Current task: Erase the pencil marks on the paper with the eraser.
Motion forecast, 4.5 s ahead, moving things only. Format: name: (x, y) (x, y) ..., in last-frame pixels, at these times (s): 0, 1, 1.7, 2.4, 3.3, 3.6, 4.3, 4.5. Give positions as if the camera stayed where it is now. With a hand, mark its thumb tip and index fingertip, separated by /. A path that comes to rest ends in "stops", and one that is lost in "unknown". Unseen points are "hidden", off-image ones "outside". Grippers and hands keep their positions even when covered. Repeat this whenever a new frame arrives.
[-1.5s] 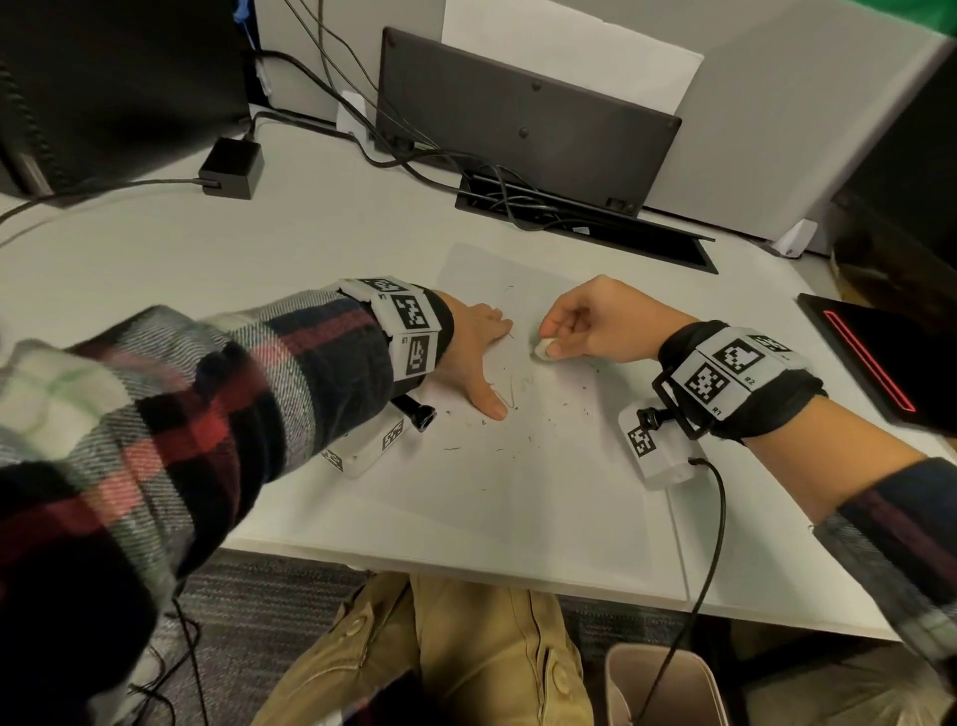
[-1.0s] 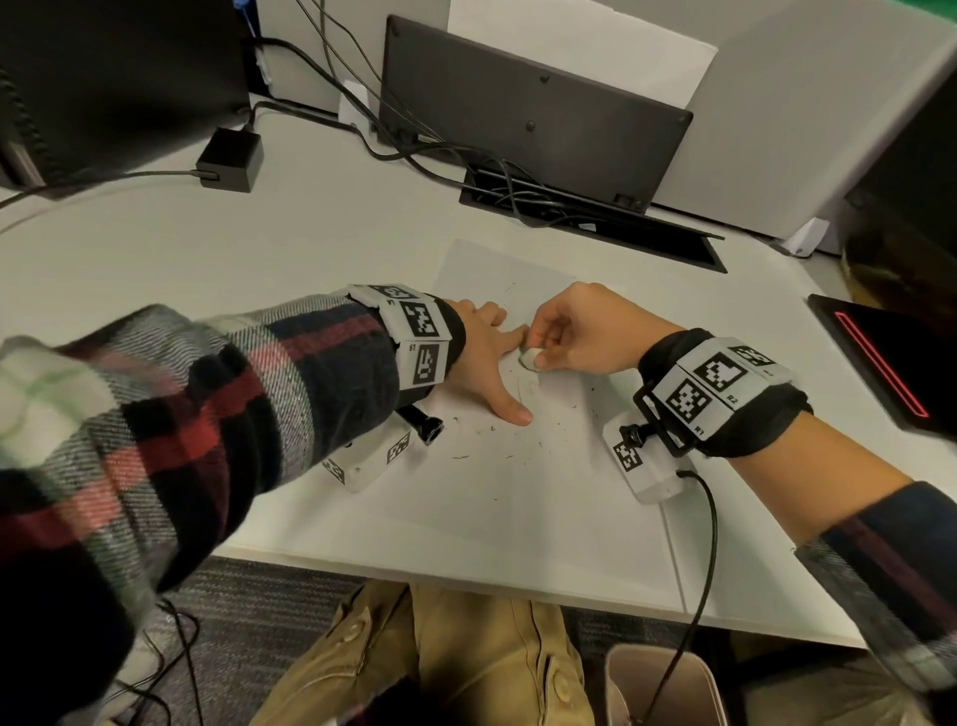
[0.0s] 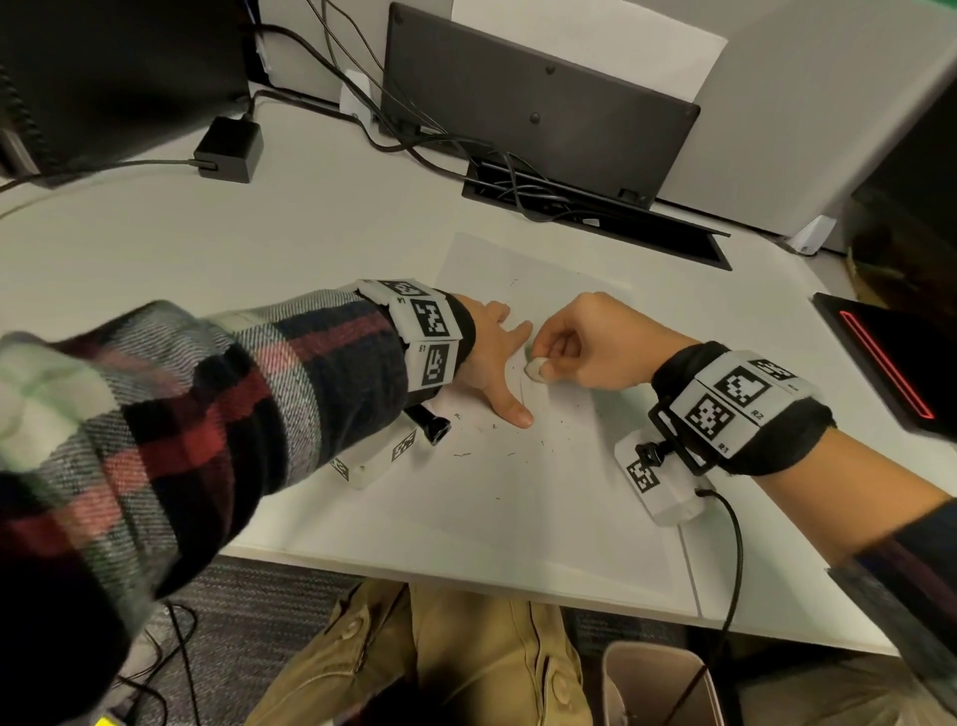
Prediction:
small white eraser: (535, 368) (531, 385) (524, 386) (538, 359) (524, 349) (520, 361) (519, 356) (521, 381)
left hand: (529, 422)/(530, 315) (529, 422)/(531, 319) (528, 422)/(530, 321) (525, 424)/(529, 314) (486, 399)/(497, 303) (507, 403)/(505, 308) stops
right hand: (530, 369)/(530, 365) (524, 388)/(522, 388) (524, 388)/(516, 385) (533, 361)/(533, 359) (525, 352)/(519, 343) (515, 366)/(514, 358) (514, 357)/(520, 363) (513, 388)/(509, 388)

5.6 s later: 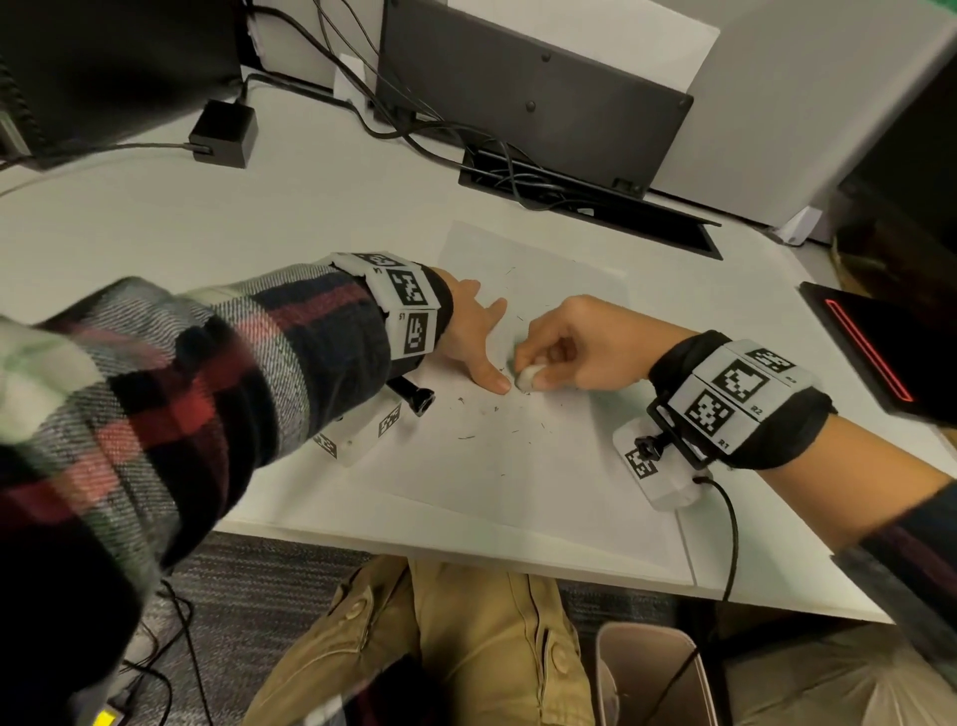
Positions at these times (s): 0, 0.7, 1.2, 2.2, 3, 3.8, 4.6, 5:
small white eraser: (528, 377) (524, 357) (526, 366) (522, 374) (511, 359) (519, 361) (514, 351) (500, 377)
left hand: (508, 390)/(501, 294) (510, 400)/(515, 304) (511, 407)/(514, 305) (511, 409)/(511, 305) (507, 405)/(506, 299) (508, 408)/(503, 295) (480, 405)/(506, 300) (493, 407)/(501, 301)
right hand: (520, 381)/(513, 380) (521, 361)/(517, 353) (520, 368)/(512, 358) (519, 378)/(511, 368) (509, 361)/(503, 358) (516, 364)/(513, 364) (509, 354)/(510, 346) (497, 380)/(491, 372)

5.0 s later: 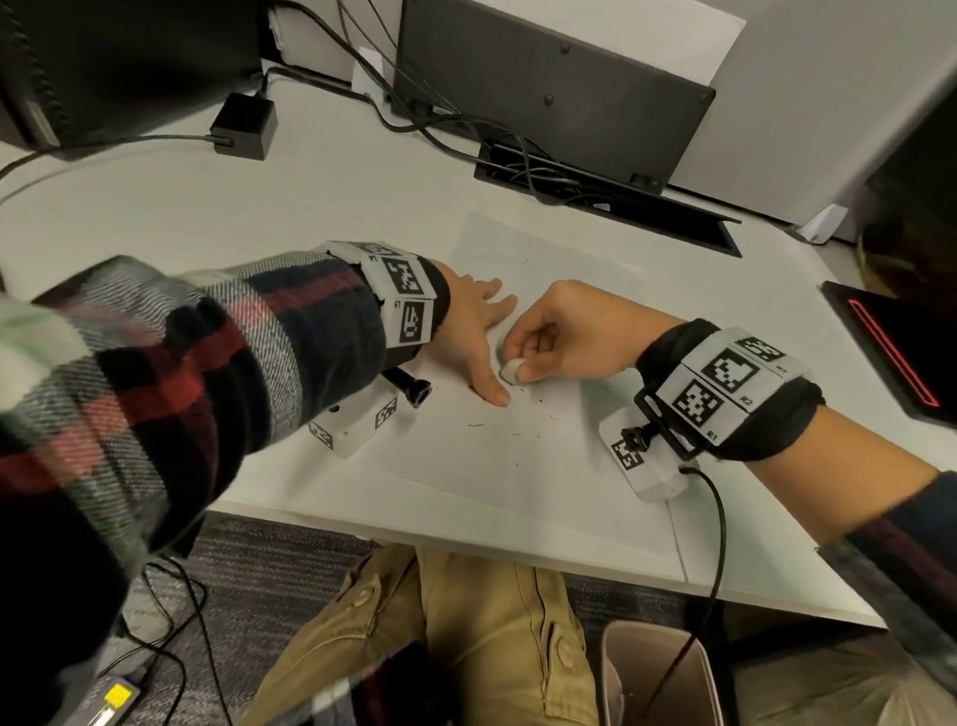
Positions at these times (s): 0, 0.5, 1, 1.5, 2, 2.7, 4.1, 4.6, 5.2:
small white eraser: (511, 371) (508, 358) (509, 351) (516, 366) (505, 347) (510, 384) (527, 326) (500, 362) (501, 388)
left hand: (504, 401)/(514, 296) (505, 403)/(517, 299) (505, 403)/(517, 301) (506, 402)/(517, 296) (499, 408)/(519, 296) (498, 409)/(512, 295) (477, 401)/(497, 285) stops
right hand: (508, 374)/(503, 366) (503, 359)/(504, 357) (506, 349)/(506, 351) (513, 370)/(509, 370) (504, 353)/(497, 344) (504, 391)/(497, 386) (525, 331)/(524, 318) (494, 369)/(491, 358) (496, 388)/(491, 384)

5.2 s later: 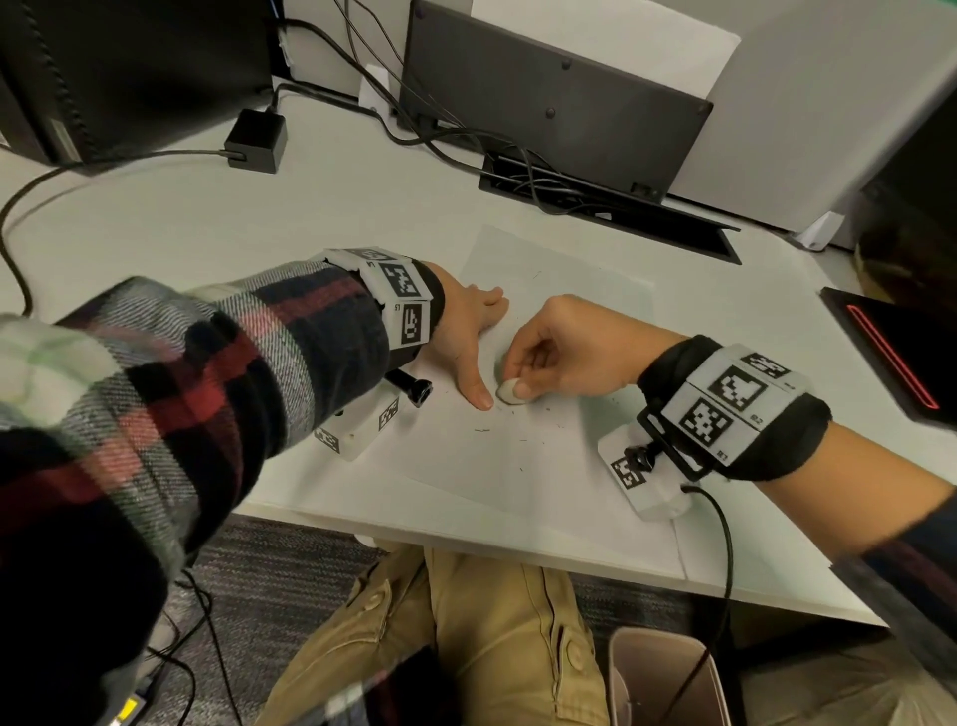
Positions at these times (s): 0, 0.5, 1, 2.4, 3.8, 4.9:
small white eraser: (510, 392) (537, 356) (558, 370) (594, 248) (548, 349) (596, 340)
left hand: (485, 404)/(502, 294) (488, 405)/(505, 293) (487, 403)/(506, 292) (503, 374)/(494, 284) (486, 408)/(516, 301) (530, 362)/(544, 301)
right hand: (505, 393)/(501, 388) (531, 358)/(528, 351) (554, 370)/(552, 362) (596, 247)/(598, 241) (540, 356)/(542, 350) (593, 347)/(592, 337)

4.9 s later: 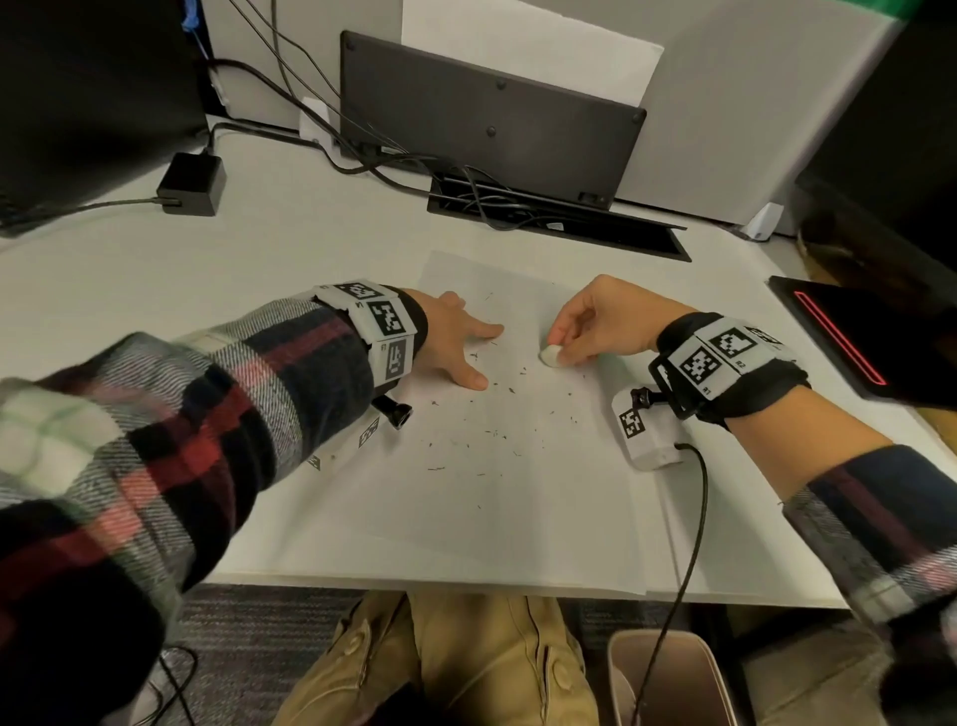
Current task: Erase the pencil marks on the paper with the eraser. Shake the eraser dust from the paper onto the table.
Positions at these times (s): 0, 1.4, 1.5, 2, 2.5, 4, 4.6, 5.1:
small white eraser: (550, 355) (514, 310) (514, 310) (519, 320) (505, 312) (508, 321) stops
left hand: (487, 384)/(497, 320) (509, 304)/(508, 298) (496, 303)/(509, 295) (514, 315)/(507, 304) (503, 292)/(498, 312) (508, 310)/(506, 312) (492, 338)/(505, 321) (508, 318)/(507, 313)
right hand: (548, 361)/(546, 352) (522, 317)/(516, 310) (526, 316)/(519, 309) (527, 308)/(529, 312) (517, 311)/(502, 310) stops

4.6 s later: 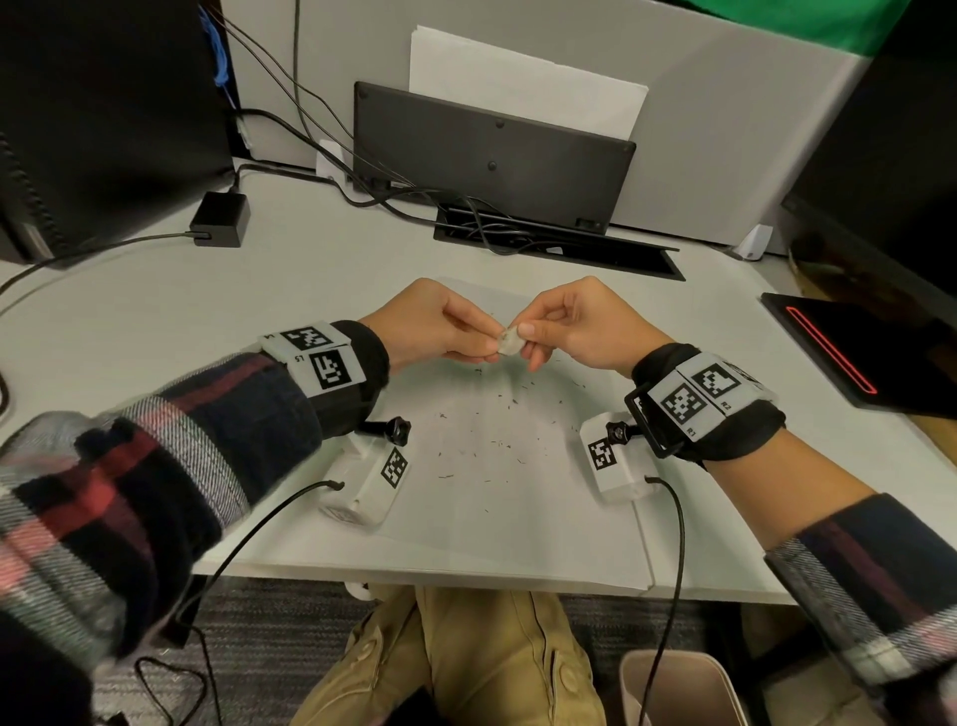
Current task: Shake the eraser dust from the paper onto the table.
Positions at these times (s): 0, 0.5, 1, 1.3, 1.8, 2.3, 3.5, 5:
small white eraser: (510, 341) (510, 337) (508, 338) (503, 337) (504, 337) (509, 326) (502, 324) (501, 334)
left hand: (494, 352)/(506, 336) (508, 333)/(508, 328) (507, 334)/(504, 330) (500, 319)/(505, 329) (498, 320)/(503, 333) (500, 333)/(501, 330) (499, 330)/(504, 313) (493, 332)/(491, 326)
right hand: (518, 328)/(507, 335) (518, 324)/(507, 331) (514, 327)/(507, 334) (515, 325)/(505, 333) (513, 329)/(501, 332) (504, 331)/(503, 331) (503, 317)/(492, 326) (502, 344)/(500, 322)

